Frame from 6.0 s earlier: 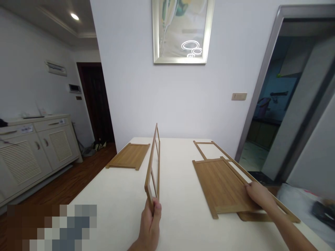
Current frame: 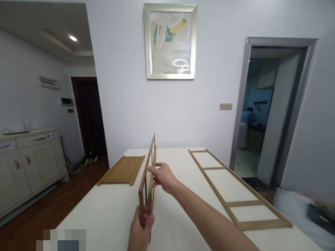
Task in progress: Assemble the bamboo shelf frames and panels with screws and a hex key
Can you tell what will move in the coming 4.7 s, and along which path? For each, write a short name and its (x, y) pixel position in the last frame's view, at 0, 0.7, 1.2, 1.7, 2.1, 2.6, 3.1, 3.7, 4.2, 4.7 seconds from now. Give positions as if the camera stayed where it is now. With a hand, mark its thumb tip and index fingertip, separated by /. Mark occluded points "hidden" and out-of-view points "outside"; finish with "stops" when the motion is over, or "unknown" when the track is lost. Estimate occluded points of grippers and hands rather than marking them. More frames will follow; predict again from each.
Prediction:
solid bamboo shelf panel: (152, 187) (151, 189) (151, 188) (172, 179) (181, 171) (188, 185) (189, 192) (187, 193) (185, 194) (183, 194)
left hand: (152, 211)/(148, 210) (152, 209)/(149, 208) (153, 209)/(149, 205) (147, 209)/(149, 212) (145, 209)/(147, 213) (141, 206)/(143, 211) (145, 205)/(145, 207) (151, 214)/(152, 224) (151, 217)/(151, 226) (152, 220)/(151, 227)
right hand: (148, 166)/(154, 164) (154, 189)/(150, 182) (150, 204)/(149, 200) (190, 179)/(184, 179) (209, 169)/(210, 170) (214, 183)/(212, 181) (215, 191)/(213, 189) (213, 193)/(211, 187) (213, 194)/(211, 189) (213, 197)/(212, 187)

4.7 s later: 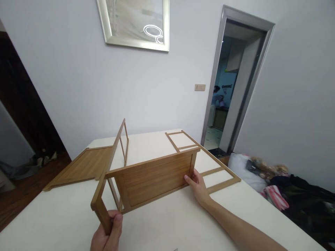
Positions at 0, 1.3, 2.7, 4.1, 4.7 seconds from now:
solid bamboo shelf panel: (156, 179) (189, 177) stops
left hand: (119, 215)/(120, 221) (119, 215)/(119, 220) (118, 213)/(119, 222) (111, 209)/(118, 214) (107, 210)/(114, 225)
right hand: (186, 174)/(185, 165) (207, 168)/(207, 164) outside (117, 210)/(116, 217) (117, 198)/(117, 186)

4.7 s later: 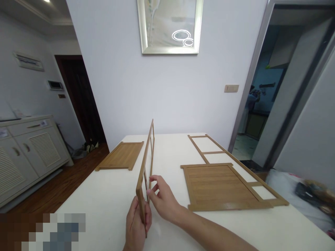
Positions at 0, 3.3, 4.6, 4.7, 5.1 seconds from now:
left hand: (142, 198)/(147, 213) (147, 162)/(150, 161) (150, 163)/(152, 170) stops

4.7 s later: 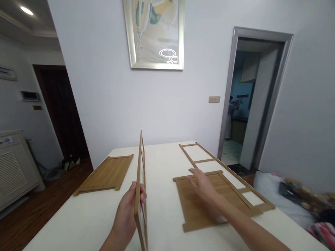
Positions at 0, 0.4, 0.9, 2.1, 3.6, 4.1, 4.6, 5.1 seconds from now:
solid bamboo shelf panel: (215, 197) (211, 199) (206, 191) (186, 194) hidden (184, 192) (183, 193) (181, 191)
left hand: (139, 181)/(142, 189) (136, 181)/(140, 188) (134, 179)/(140, 186) (130, 178)/(136, 184) (132, 175)/(137, 184) (131, 177)/(137, 184) (131, 177)/(137, 186) (131, 178)/(133, 187)
right hand: (189, 176)/(189, 172) (222, 180)/(228, 183) (221, 171)/(221, 178) (212, 173)/(210, 180) unknown

